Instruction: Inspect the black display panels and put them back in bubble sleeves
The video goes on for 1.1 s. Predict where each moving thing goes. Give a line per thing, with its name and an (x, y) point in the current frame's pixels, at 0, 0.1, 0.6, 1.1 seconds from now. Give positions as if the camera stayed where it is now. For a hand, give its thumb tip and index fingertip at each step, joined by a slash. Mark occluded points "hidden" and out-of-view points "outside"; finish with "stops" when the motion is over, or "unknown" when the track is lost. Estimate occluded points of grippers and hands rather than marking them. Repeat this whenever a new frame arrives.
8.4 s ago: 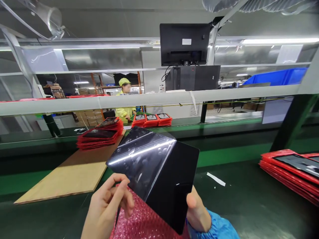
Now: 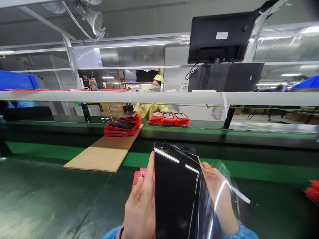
black display panel: (177, 196) (177, 196) (188, 197) (187, 197)
left hand: (137, 173)/(154, 157) (136, 173)/(153, 157) (168, 195)/(162, 161) (160, 212)/(169, 214)

